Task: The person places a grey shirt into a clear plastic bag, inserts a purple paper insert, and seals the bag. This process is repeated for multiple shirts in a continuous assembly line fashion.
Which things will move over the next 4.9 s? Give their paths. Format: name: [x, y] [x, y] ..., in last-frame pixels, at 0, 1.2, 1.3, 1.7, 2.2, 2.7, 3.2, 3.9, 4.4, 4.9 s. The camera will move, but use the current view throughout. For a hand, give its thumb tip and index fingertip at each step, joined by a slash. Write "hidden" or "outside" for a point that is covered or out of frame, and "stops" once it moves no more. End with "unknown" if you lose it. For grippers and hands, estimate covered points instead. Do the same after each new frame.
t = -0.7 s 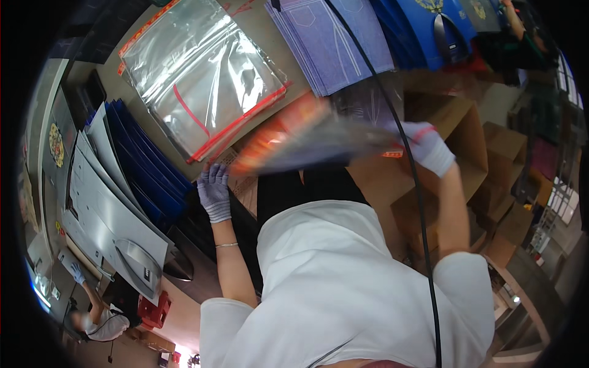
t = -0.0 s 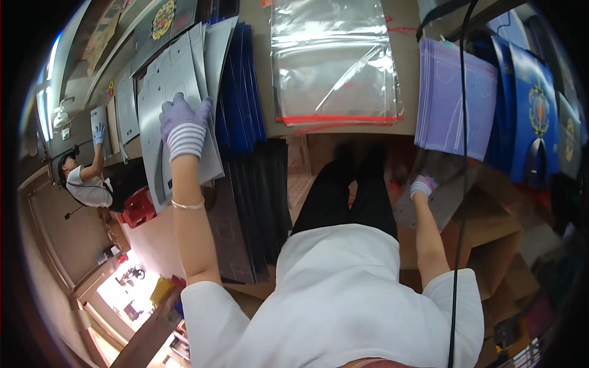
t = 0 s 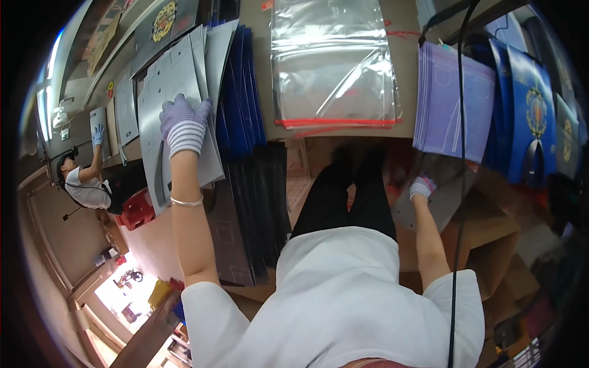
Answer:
bagged grey paper shirt: [433, 195] [398, 202] stops
grey paper shirt: [175, 124] [461, 132] [457, 146] [395, 141] [403, 190] [381, 181] [390, 159] [381, 160] [372, 148] [359, 136]
clear plastic bag with red strip: [333, 63] [337, 60] [336, 59] [330, 59] [332, 47] [335, 58] [333, 56] [333, 63] [336, 68] [344, 67]
left hand: [197, 103]/[178, 101] [336, 103]/[337, 101] [340, 95]/[341, 94] [335, 74]/[335, 77] [317, 59]/[317, 57] [344, 108]/[340, 87] [295, 105]/[291, 100] [287, 112]/[286, 107] [303, 111]/[308, 115] [313, 100]/[302, 102]
right hand: [417, 180]/[423, 176] [475, 211]/[487, 204] [466, 223]/[478, 216] [426, 231]/[430, 215] [445, 252]/[456, 241] [420, 225]/[419, 219] [419, 222]/[420, 219] [409, 221]/[407, 218] [385, 211]/[384, 208] [404, 71]/[410, 70]

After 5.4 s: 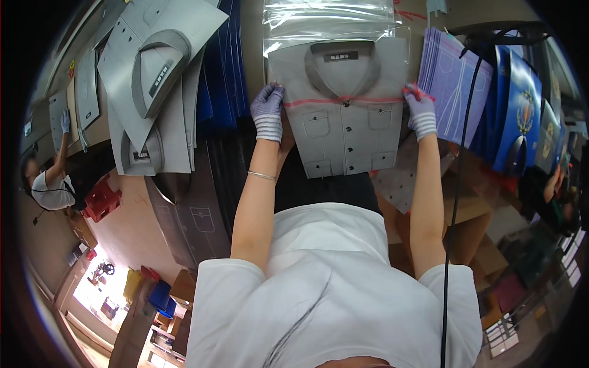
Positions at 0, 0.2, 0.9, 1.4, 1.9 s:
grey paper shirt: [343, 109] [344, 109] [358, 110] [421, 110] [342, 59]
clear plastic bag with red strip: [336, 48] [338, 56] [358, 101] [421, 110] [342, 59]
left hand: [280, 86]/[278, 84] [282, 107]/[280, 103] [306, 164]/[306, 161] [313, 178]/[320, 171] [312, 101]/[310, 100]
right hand: [405, 92]/[405, 86] [408, 107]/[409, 99] [404, 154]/[407, 149] [418, 202]/[428, 193] [421, 141]/[411, 146]

